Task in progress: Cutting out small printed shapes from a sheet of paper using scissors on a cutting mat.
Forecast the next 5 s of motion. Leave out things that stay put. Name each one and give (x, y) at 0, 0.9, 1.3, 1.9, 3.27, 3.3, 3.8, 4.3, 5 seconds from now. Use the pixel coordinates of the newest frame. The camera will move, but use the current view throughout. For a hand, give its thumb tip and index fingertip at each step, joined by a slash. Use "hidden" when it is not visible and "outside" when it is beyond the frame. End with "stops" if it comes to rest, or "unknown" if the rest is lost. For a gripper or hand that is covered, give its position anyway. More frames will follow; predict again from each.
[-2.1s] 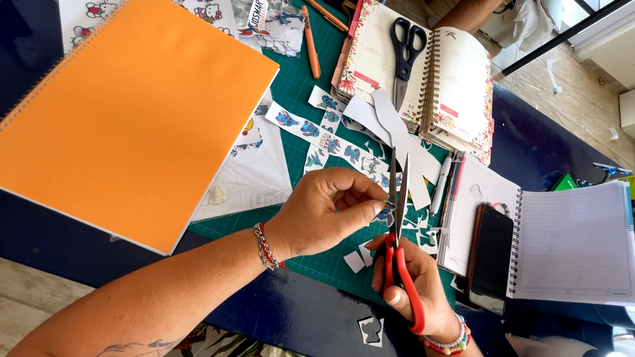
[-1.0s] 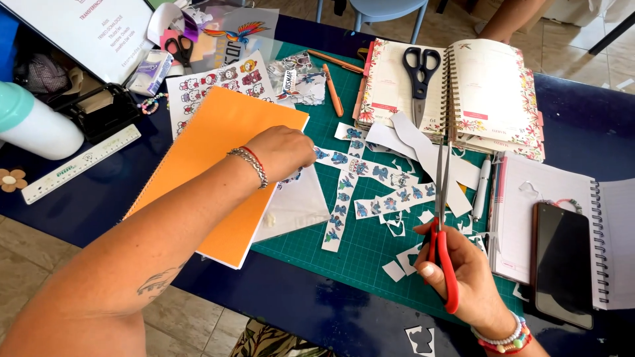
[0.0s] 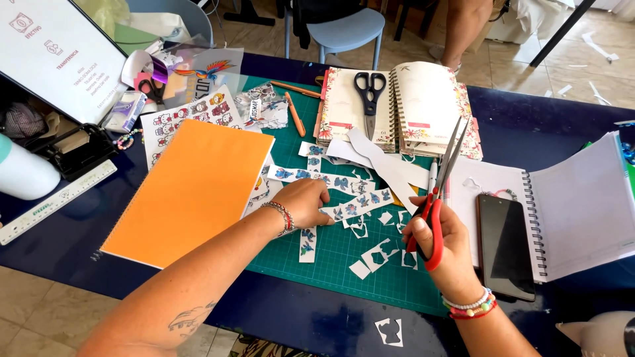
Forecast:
red-handled scissors: (435, 198) (389, 244) (386, 247) (378, 248) (382, 244) (382, 243) (384, 232) (375, 227) (365, 224)
paper strip of blue cartoon stickers: (358, 206) (323, 140) (350, 165) (362, 182) (346, 216) (347, 213) (340, 199) stops
small square blue sticker piece: hidden hidden hidden hidden (320, 238) (319, 238) (291, 219) (328, 182) (363, 204)
left hand: (333, 225)/(325, 204) (316, 175)/(321, 157) (337, 209)/(344, 185) (341, 229)/(348, 202) (319, 247)/(337, 231) (318, 247)/(337, 233) (291, 225)/(308, 216) (329, 189)/(335, 177) (361, 208)/(360, 202)
right hand: (415, 220)/(410, 202) (399, 270)/(371, 260) (400, 282)/(378, 267) (386, 280)/(372, 266) (392, 280)/(377, 265) (392, 277)/(377, 264) (380, 265)/(375, 242) (366, 265)/(356, 233) (356, 266)/(353, 234)

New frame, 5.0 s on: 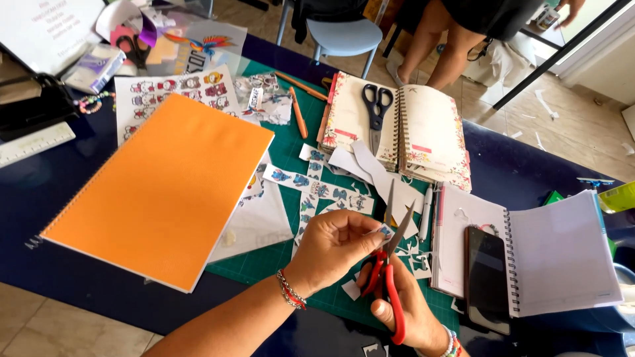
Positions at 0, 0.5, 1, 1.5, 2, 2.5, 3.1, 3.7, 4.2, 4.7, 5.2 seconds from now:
red-handled scissors: (383, 256) (387, 260) (400, 263) (404, 250) (392, 250) (390, 251) (389, 251) (393, 249) (395, 248) (395, 248) (357, 260)
small square blue sticker piece: (383, 233) (384, 238) (377, 237) (361, 239) (349, 247) (343, 247) (336, 248) (332, 249) (333, 249) (336, 249) (354, 230)
left hand: (381, 238)/(380, 231) (379, 244)/(378, 232) (373, 245)/(370, 233) (359, 253)/(357, 235) (352, 262)/(350, 242) (342, 263)/(343, 243) (333, 264)/(336, 246) (329, 265)/(331, 248) (331, 264)/(332, 248) (334, 265)/(336, 246) (359, 228)/(351, 231)
right hand: (376, 304)/(362, 262) (381, 308)/(365, 262) (397, 309)/(377, 251) (418, 291)/(385, 246) (398, 278)/(382, 248) (398, 278)/(381, 247) (397, 279)/(383, 245) (405, 276)/(384, 244) (406, 276)/(385, 243) (406, 278)/(386, 242) (378, 283)/(389, 251)

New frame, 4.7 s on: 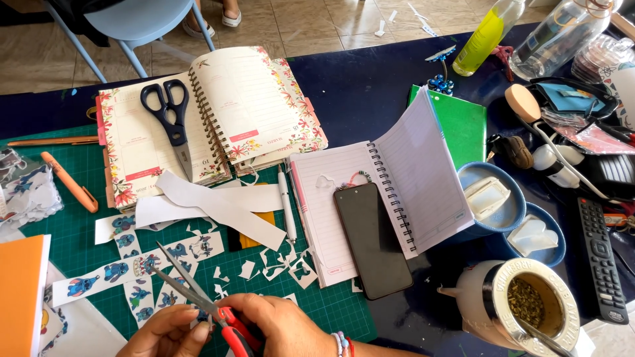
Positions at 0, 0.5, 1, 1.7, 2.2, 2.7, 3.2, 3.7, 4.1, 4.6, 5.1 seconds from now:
red-handled scissors: (218, 315) (203, 338) (149, 351) (129, 355) (137, 346) (149, 350) stops
black smartphone with charm: (373, 241) (373, 241) (373, 241) (359, 276) (363, 307) (368, 304) (367, 311) (361, 339) stops
small square blue sticker piece: (199, 314) (201, 286) hidden hidden hidden hidden hidden hidden hidden hidden hidden
left hand: (206, 334)/(199, 311) (199, 286)/(205, 284) (113, 349)/(157, 295) (86, 355)/(139, 294) (105, 340)/(148, 287) (114, 343)/(157, 294) (122, 343)/(160, 292) (116, 341)/(158, 291) stops
right hand: outside/(218, 301) outside/(224, 312) (267, 309)/(267, 281) (339, 321)/(386, 275) (343, 354)/(391, 311) (345, 354)/(401, 293) outside/(394, 298) (371, 342)/(390, 299) (345, 319)/(340, 283) (375, 341)/(370, 318) (399, 343)/(388, 315)

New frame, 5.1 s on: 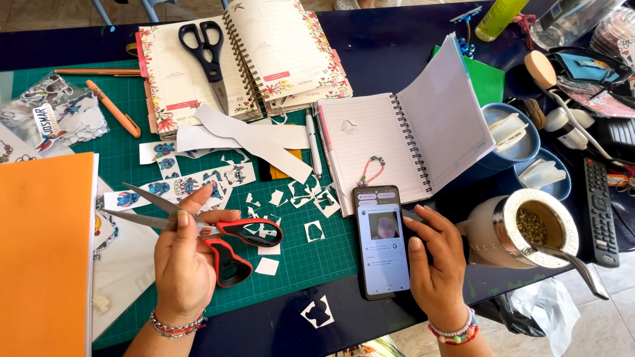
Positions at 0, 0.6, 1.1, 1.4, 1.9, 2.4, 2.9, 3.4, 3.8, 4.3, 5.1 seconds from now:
red-handled scissors: (204, 231) (205, 231) (205, 229) (205, 230) (206, 230) (207, 230) (207, 229) (206, 230) (204, 230) (195, 222) (179, 227)
black smartphone with charm: (382, 241) (382, 241) (382, 241) (382, 241) (382, 241) (382, 241) (382, 241) (378, 235) (383, 214) (383, 196) (389, 195)
left hand: (182, 216)/(209, 190) (183, 215)/(210, 190) (183, 214)/(210, 189) (183, 214)/(210, 189) (184, 213)/(210, 188) (185, 213)/(211, 189) (187, 213)/(213, 188) (188, 214)/(214, 189) (181, 210)/(213, 184) (168, 200)/(202, 179) (137, 216)/(171, 173)
right hand: (418, 240)/(409, 221) (424, 244)/(400, 222) (407, 252)/(383, 222) (408, 273)/(383, 247) (404, 266)/(407, 217) (403, 261)/(408, 207) (398, 277)/(398, 232) (349, 272)/(415, 216) (365, 244)/(410, 204) (363, 223)/(406, 192) (214, 258)/(210, 228)

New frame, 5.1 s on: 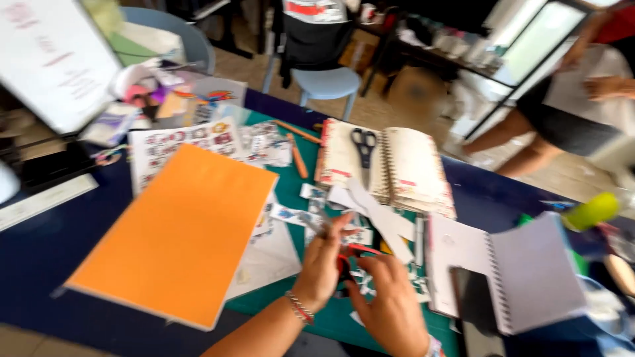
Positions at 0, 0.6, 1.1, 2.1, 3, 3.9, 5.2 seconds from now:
red-handled scissors: (342, 250) (366, 254) (359, 265) (364, 263) stops
small square blue sticker piece: hidden hidden (345, 221) (354, 231) (355, 229) (359, 235) (360, 238)
left hand: (334, 230)/(353, 215) (342, 239)/(352, 208) (347, 231)/(336, 208) (358, 241)/(352, 228) (352, 235)/(350, 221) (356, 240)/(353, 224) (359, 243)/(358, 229)
right hand: (349, 283)/(360, 261) (346, 289)/(378, 242) (348, 301)/(341, 260) (356, 296)/(347, 278) (355, 293)/(341, 268) (356, 297)/(344, 271) (357, 295)/(349, 278)

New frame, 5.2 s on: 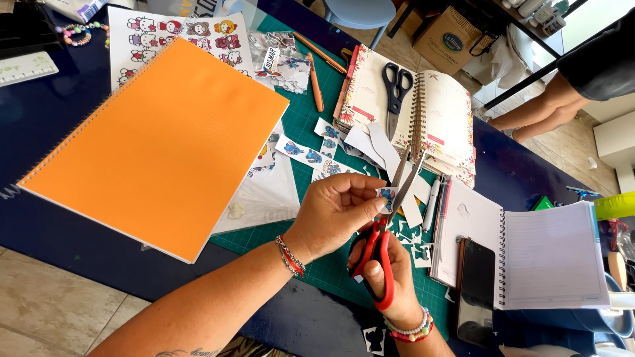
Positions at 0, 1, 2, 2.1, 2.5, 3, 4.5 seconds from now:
right hand: (371, 264)/(359, 240) (374, 263)/(355, 230) stops

